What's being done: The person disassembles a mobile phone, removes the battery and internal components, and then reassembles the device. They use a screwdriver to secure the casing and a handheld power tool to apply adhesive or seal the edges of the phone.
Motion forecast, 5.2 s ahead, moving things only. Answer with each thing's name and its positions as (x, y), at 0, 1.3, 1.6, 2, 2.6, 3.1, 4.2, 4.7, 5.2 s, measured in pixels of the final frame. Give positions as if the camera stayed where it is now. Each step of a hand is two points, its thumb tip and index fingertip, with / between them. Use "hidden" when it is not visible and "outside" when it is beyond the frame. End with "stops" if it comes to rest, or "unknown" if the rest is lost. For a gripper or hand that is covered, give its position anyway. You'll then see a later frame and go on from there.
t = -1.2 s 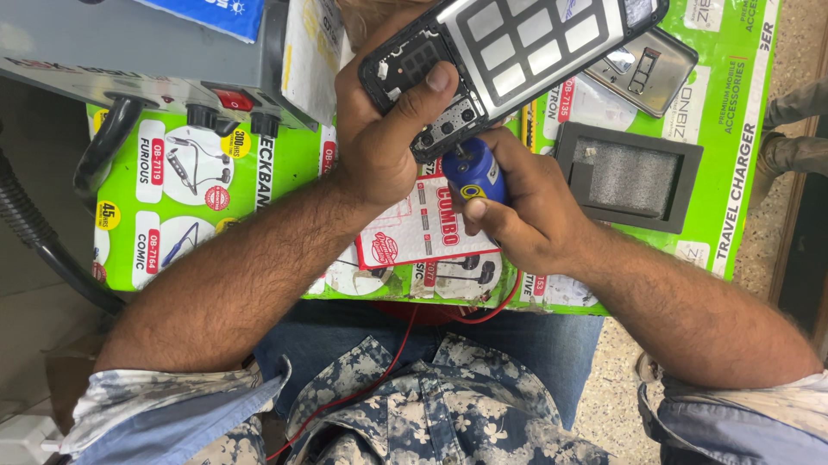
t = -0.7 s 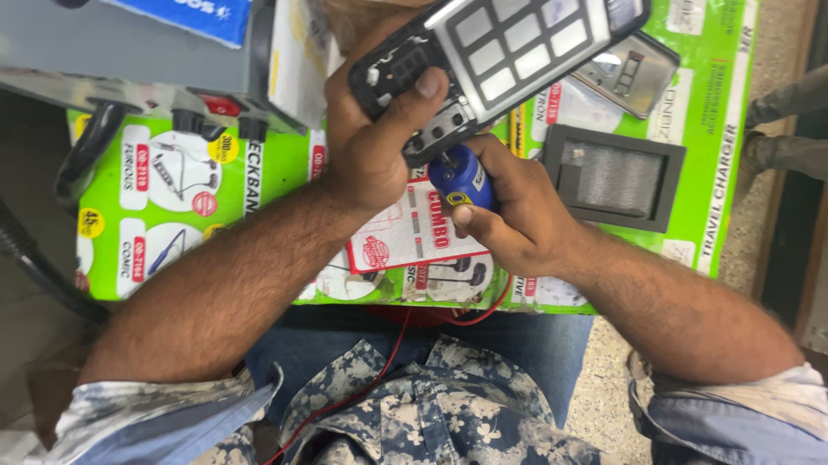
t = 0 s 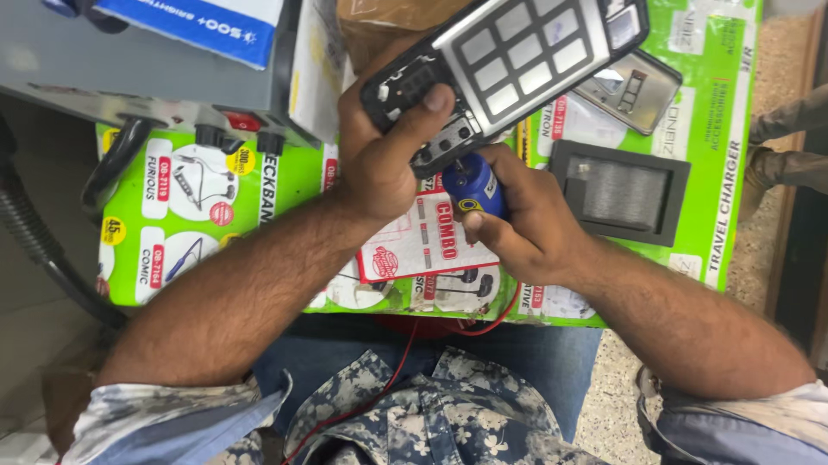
blue handheld rotary tool with red cord: (474, 189) (481, 184) (481, 184) (486, 179) (485, 179) (485, 180) (481, 185) (488, 179) (479, 187)
left hand: (441, 96)/(454, 54) (441, 98)/(449, 56) (440, 97)/(452, 59) (437, 101)/(449, 63) (436, 100)/(446, 61) (436, 101)/(447, 65) (441, 99)/(448, 75) (442, 97)/(446, 88) (447, 98)/(455, 79)
right hand: (468, 214)/(462, 172) (476, 211)/(475, 165) (475, 208)/(475, 167) (478, 203)/(477, 167) (478, 203)/(476, 162) (480, 204)/(476, 161) (471, 212)/(474, 170) (478, 206)/(480, 162) (470, 215)/(471, 165)

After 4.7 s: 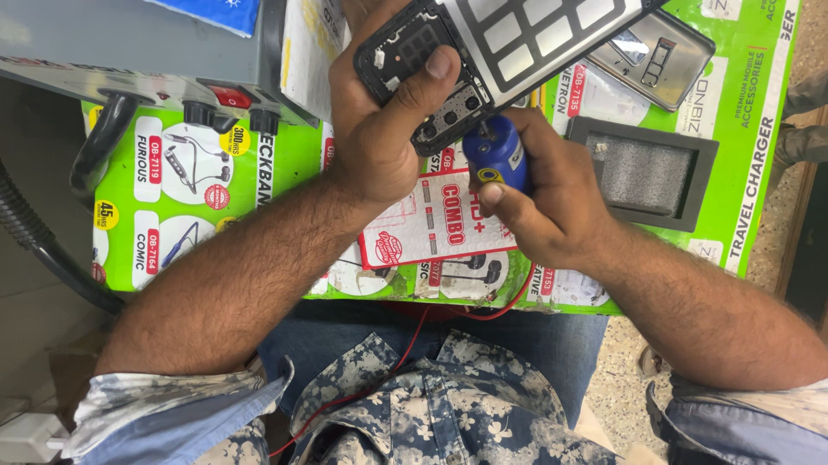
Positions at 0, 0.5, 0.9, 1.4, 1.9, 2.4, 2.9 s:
blue handheld rotary tool with red cord: (497, 155) (487, 164) (477, 173) (476, 173) (483, 167) stops
left hand: (447, 62)/(452, 52) (452, 62)/(462, 41) (432, 55)/(461, 31) (432, 51)/(458, 33) (431, 46)/(454, 47) (427, 51)/(449, 52) (431, 47)/(448, 57)
right hand: (486, 185)/(489, 136) (477, 195)/(478, 139) (468, 203)/(472, 147) (467, 203)/(473, 149) (474, 201)/(477, 136) stops

